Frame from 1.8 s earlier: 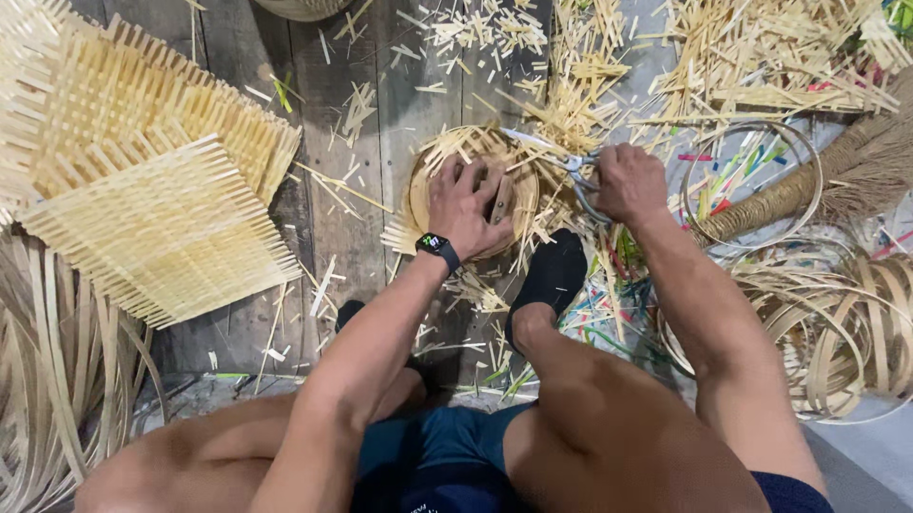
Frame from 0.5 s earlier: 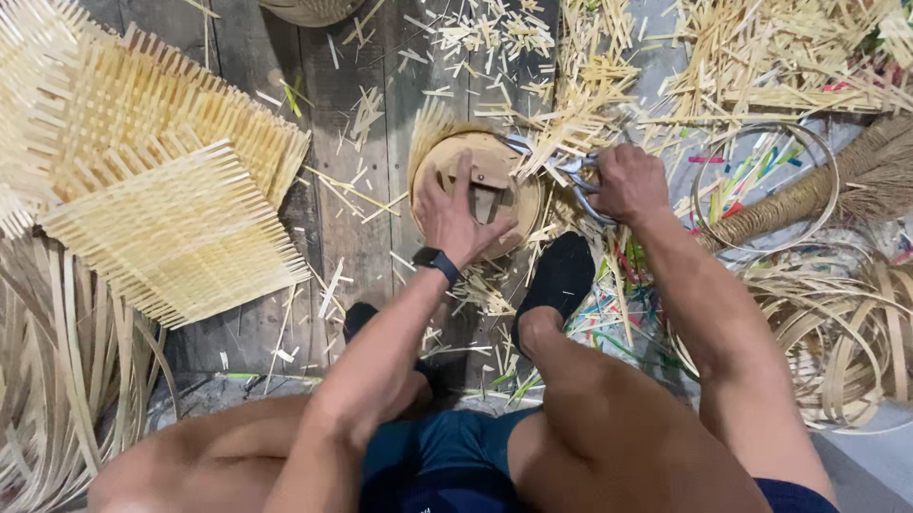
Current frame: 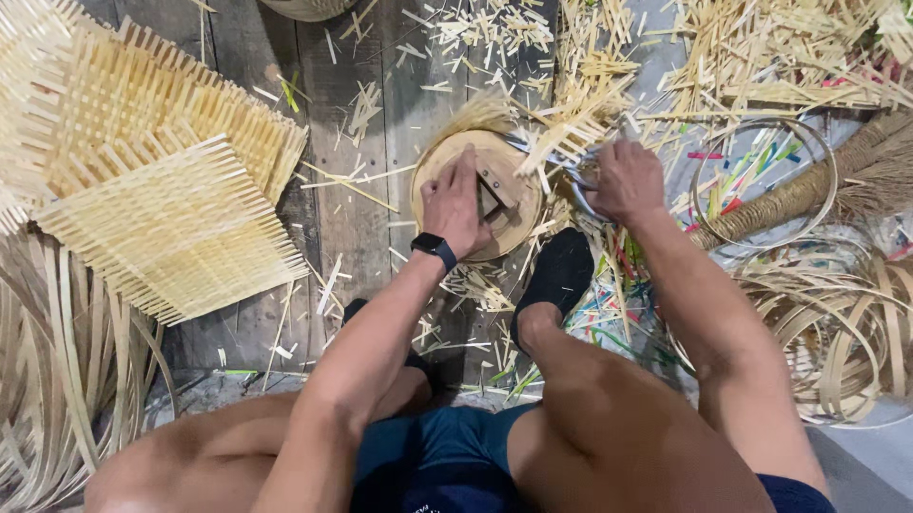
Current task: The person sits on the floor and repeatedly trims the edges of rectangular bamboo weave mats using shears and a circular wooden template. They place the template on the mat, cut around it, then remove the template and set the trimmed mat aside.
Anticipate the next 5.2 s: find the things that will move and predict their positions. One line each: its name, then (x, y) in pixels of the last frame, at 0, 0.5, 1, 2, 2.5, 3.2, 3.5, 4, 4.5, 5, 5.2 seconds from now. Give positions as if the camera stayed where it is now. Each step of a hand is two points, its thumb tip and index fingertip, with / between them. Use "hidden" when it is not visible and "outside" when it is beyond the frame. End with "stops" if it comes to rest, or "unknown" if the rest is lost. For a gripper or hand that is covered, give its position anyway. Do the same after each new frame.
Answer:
metal shears: (571, 167) (563, 171) (548, 170) (677, 170) (700, 139) (648, 131) stops
round wooden template with handle: (478, 194) (481, 201) (478, 205) (473, 194) (478, 192) (495, 206) (495, 206) (498, 202) (493, 182) (500, 183) (522, 168)
round woven bamboo tray: (476, 194) (482, 203) (478, 207) (475, 195) (482, 193) (497, 206) (495, 207) (498, 204) (493, 184) (489, 174) (513, 158)
left hand: (485, 228)/(472, 145) (521, 221)/(506, 170) (504, 243)/(518, 197) (504, 200)/(474, 162) (496, 202)/(470, 155) (513, 140)/(494, 130) (506, 128)/(494, 125) (443, 184)/(436, 183) (448, 221)/(457, 222) (455, 199)/(452, 178) (472, 188)/(472, 158)
right hand: (581, 177)/(603, 156) (586, 178)/(607, 154) (587, 187)/(601, 157) (651, 183)/(667, 184) (675, 140)/(696, 145) (544, 185)/(549, 187) (546, 183)/(552, 184) (552, 207)/(556, 209) (543, 216)/(537, 230) (539, 195)/(550, 169) (523, 184)/(515, 164)

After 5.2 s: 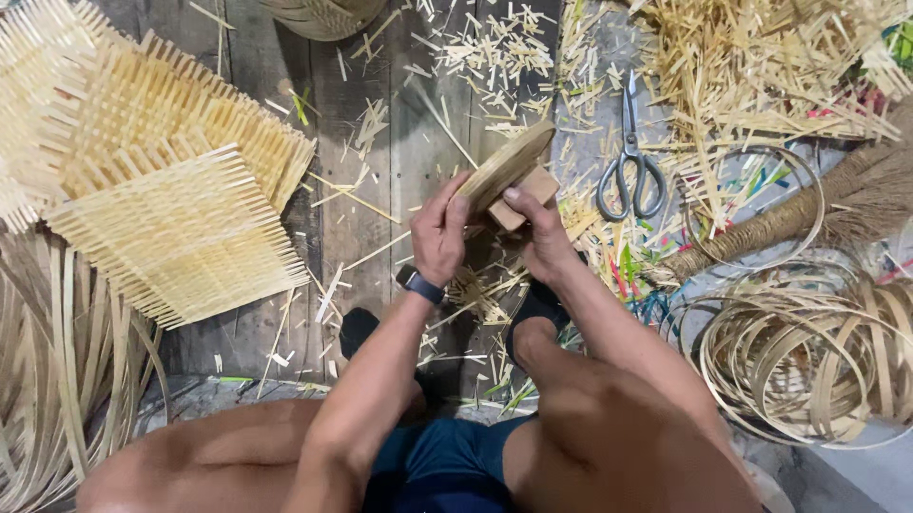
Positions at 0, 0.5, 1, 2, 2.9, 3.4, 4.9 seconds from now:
round wooden template with handle: (511, 177) (521, 176) (598, 197) (569, 204) (548, 206) (476, 175) hidden
round woven bamboo tray: (502, 167) (510, 167) (436, 182) outside outside hidden hidden
woven bamboo mat: (183, 237) (183, 237) (183, 237) (183, 237) (183, 237) (183, 237) (476, 176)
left hand: (463, 193)/(464, 166) (482, 182)/(481, 161) (378, 139)/(374, 171) outside outside (412, 166)/(418, 161) (419, 177)/(406, 163)
right hand: (512, 192)/(505, 174) (537, 185)/(508, 187) (645, 202)/(600, 173) (610, 204)/(569, 196) (587, 210)/(561, 192) (546, 168)/(502, 171) (539, 190)/(542, 180)

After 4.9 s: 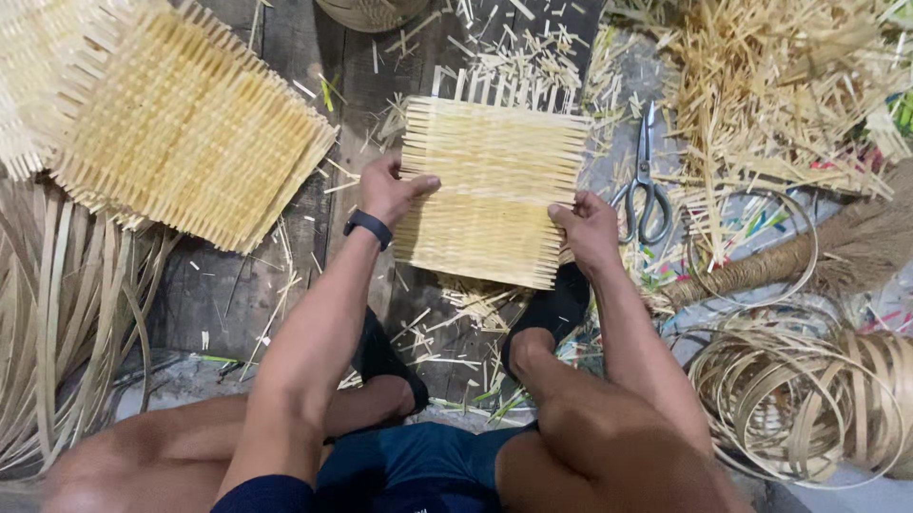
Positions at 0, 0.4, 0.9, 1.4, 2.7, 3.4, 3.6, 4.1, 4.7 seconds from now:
thin bamboo hoop: (752, 248) (752, 248) (753, 222) (873, 175) (485, 194) (486, 196) (483, 193) (487, 200) (483, 207)
left hand: (435, 182)/(423, 167) (437, 185)/(424, 169) (420, 176)/(378, 151) (428, 171)/(410, 146) (408, 175)/(405, 172) (421, 194)/(411, 182) (419, 192)/(410, 181) (423, 198)/(411, 183) (418, 201)/(408, 202)
right hand: (550, 207)/(553, 198) (563, 208)/(572, 196) (728, 265)/(731, 263) outside (566, 197)/(572, 187) (554, 192)/(560, 186) (551, 191)/(557, 185) (553, 194)/(558, 193) (551, 201)/(556, 205)

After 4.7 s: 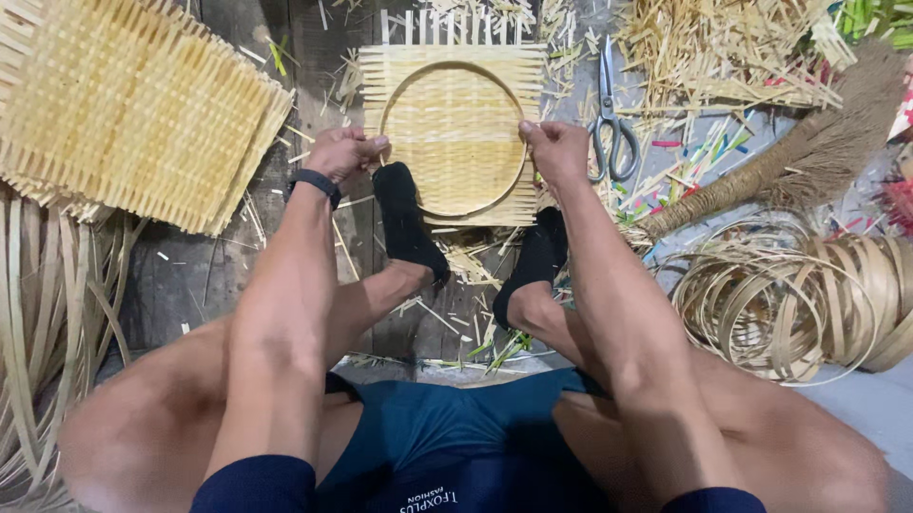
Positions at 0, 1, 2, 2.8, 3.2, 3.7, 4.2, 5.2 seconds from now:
metal shears: (609, 117) (609, 117) (609, 117) (609, 117) (609, 117) (585, 154) (595, 122) (555, 181)
round wooden template with handle: hidden hidden hidden (471, 99) (448, 161) (442, 155) (454, 164) (461, 169)
woven bamboo mat: (451, 131) (451, 131) (468, 102) (466, 103) (448, 157) (441, 153) (452, 170) (462, 174)
thin bamboo hoop: (454, 140) (454, 135) (462, 114) (468, 99) (448, 162) (442, 155) (453, 167) (463, 171)
left hand: (385, 139)/(375, 142) (396, 121)/(385, 101) (455, 31)/(457, 36) (477, 67)/(458, 49) (417, 220)/(428, 205) (469, 194)/(439, 118) (477, 220)/(442, 127) (473, 189)/(444, 123)
right hand: (522, 123)/(527, 129) (495, 117)/(516, 80) (434, 163)/(431, 136) (642, 39)/(650, 55) (595, 178)/(608, 169) (579, 195)/(592, 179) (553, 160)/(554, 177) (548, 194)/(576, 179)

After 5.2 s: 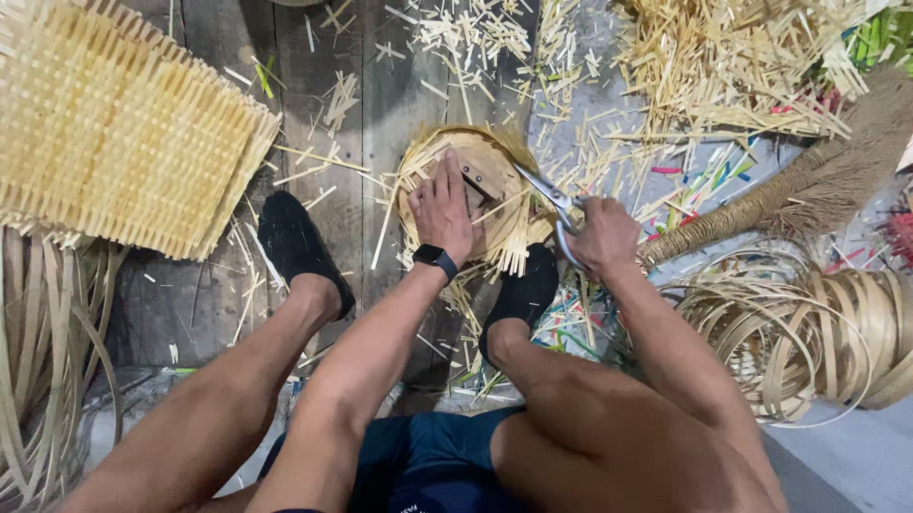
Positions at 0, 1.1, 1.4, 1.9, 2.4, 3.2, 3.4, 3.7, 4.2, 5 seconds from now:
metal shears: (559, 208) (547, 173) (541, 166) (536, 168) (558, 176) (535, 172) (551, 169) stops
left hand: (476, 213)/(447, 150) (475, 225)/(463, 149) (487, 224)/(447, 152) (486, 229)/(458, 149) (462, 243)/(489, 162) (474, 218)/(459, 148) (462, 220)/(475, 152) (486, 226)/(469, 158) (483, 229)/(496, 185) (465, 241)/(479, 159)
right hand: (552, 219)/(581, 204) (556, 196)/(579, 179) (547, 196)/(585, 170) (548, 209)/(588, 188) (556, 190)/(581, 175) (556, 179)/(574, 159) (554, 186)/(583, 170) (547, 184)/(575, 164) (551, 183)/(579, 162) (564, 186)/(579, 166)

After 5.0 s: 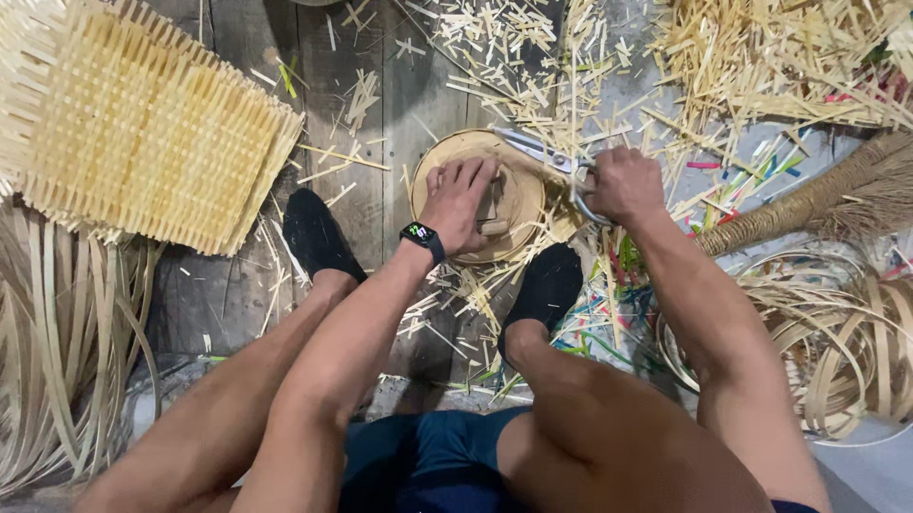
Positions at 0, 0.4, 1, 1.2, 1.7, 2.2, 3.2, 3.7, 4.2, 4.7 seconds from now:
metal shears: (568, 167) (563, 164) (660, 146) (670, 140) stops
round wooden template with handle: (478, 195) (478, 201) (485, 201) (485, 201) (485, 201) (482, 200) (485, 180) (520, 189) (591, 180) (646, 195)
woven bamboo mat: (478, 195) (478, 201) (479, 198) (487, 205) (484, 204) (480, 202) (483, 181) (503, 177) (447, 172) (524, 189)
thin bamboo hoop: (478, 195) (478, 201) (479, 198) (487, 205) (484, 204) (480, 202) (483, 181) (503, 177) (447, 172) (524, 189)
left hand: (481, 242)/(496, 159) (478, 244)/(506, 170) (472, 123)/(460, 118) (496, 132)/(486, 140) (467, 117)/(457, 114) (424, 187)/(419, 186) (471, 239)/(474, 239) (491, 217)/(481, 173) (381, 127)/(396, 151) (525, 182)/(481, 133)
right hand: (587, 185)/(604, 164) (580, 179)/(596, 162) (631, 196)/(684, 163) (546, 195)/(554, 191) (546, 189)/(546, 199) (539, 216)/(544, 217) (539, 214)/(544, 217) (512, 209)/(542, 168) (612, 199)/(616, 163) (623, 199)/(677, 171)

